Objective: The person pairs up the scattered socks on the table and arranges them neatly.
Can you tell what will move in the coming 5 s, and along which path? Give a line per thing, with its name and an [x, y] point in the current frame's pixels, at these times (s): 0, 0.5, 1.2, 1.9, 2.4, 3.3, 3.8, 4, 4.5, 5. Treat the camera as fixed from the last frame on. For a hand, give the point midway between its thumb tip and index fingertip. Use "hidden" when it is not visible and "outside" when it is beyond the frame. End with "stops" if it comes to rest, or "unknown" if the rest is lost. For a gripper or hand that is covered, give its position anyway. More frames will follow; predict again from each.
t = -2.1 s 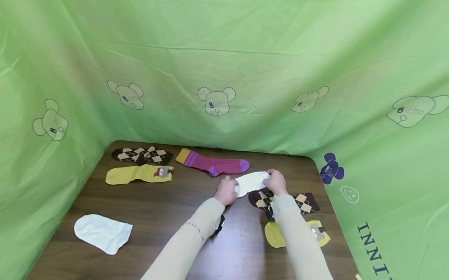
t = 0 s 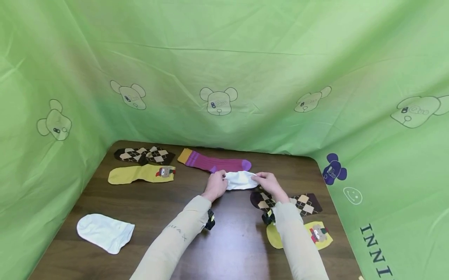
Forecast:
white ankle sock: [240, 180] [235, 180] [234, 180] [226, 181] [220, 181] [213, 187] stops
left hand: [229, 181] [220, 180] [223, 173] [211, 174] [204, 174] [198, 181] stops
right hand: [257, 180] [257, 178] [252, 175] [250, 178] [245, 180] [237, 184] [237, 189] [235, 190] [234, 189] [236, 184]

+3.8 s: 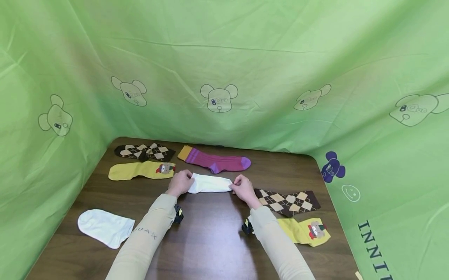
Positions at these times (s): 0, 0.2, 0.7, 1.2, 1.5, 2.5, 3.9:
left hand: [196, 179] [196, 180] [195, 181] [195, 178] [194, 172] [191, 161] [147, 164]
right hand: [236, 186] [234, 187] [233, 186] [236, 181] [238, 177] [237, 169] [220, 168]

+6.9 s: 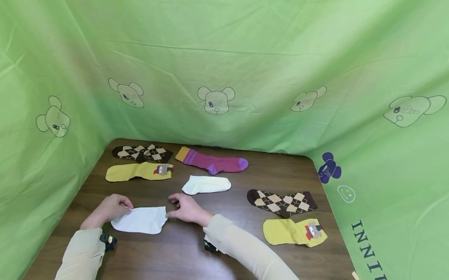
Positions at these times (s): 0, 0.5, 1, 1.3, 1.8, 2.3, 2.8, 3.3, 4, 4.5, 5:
white ankle sock: [140, 219] [147, 219] [152, 215] [155, 212] [160, 211] [166, 203] [171, 195] [187, 188] [187, 187] [179, 188] [182, 185]
left hand: [132, 212] [140, 208] [148, 200] [151, 196] [150, 204] [153, 200] [157, 193] [171, 184] [188, 191] [179, 182] [182, 177]
right hand: [171, 208] [172, 211] [174, 216] [177, 213] [183, 204] [188, 198] [193, 188] [198, 180] [197, 178] [201, 176] [196, 186]

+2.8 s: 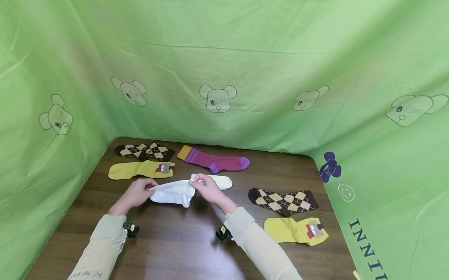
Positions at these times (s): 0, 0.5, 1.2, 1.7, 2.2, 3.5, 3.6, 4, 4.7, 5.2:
white ankle sock: [173, 193] [189, 186] [189, 184] [181, 186] [184, 182] [196, 182] [198, 182] [202, 182] [200, 184] [200, 189]
left hand: [159, 190] [173, 182] [189, 189] [181, 180] [184, 175] [194, 177] [194, 177] [193, 178] [186, 175] [183, 181]
right hand: [194, 186] [199, 178] [199, 176] [203, 174] [197, 185] [211, 185] [212, 183] [214, 181] [217, 190] [223, 189]

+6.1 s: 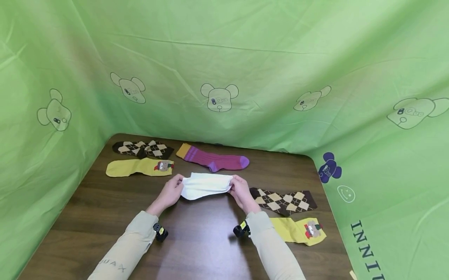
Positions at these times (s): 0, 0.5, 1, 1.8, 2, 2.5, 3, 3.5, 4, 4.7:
white ankle sock: [206, 187] [210, 177] [207, 182] stops
left hand: [187, 183] [192, 172] [190, 178] [190, 177] [190, 177] [191, 178] [193, 176] [199, 169] [206, 166] [224, 172]
right hand: [233, 184] [236, 177] [232, 181] [231, 183] [230, 184] [231, 184] [233, 182] [238, 174] [250, 170] [274, 171]

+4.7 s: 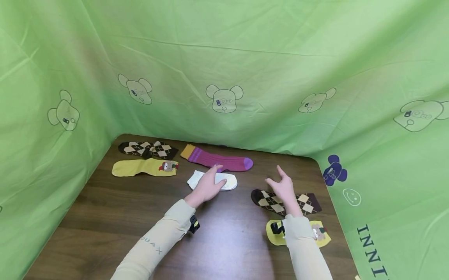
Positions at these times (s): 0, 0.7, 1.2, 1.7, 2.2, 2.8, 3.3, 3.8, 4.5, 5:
brown argyle sock: [281, 203] [281, 203] [281, 203] [281, 203] [276, 204] [270, 207] [265, 202] [263, 197] [259, 194] [262, 191]
left hand: [228, 173] [257, 197] [264, 206] [261, 211] [251, 211] [244, 209] [235, 205] [232, 205] [258, 204] [262, 197]
right hand: [278, 173] [301, 177] [312, 191] [315, 200] [309, 199] [301, 200] [297, 196] [288, 187] [275, 183] [271, 181]

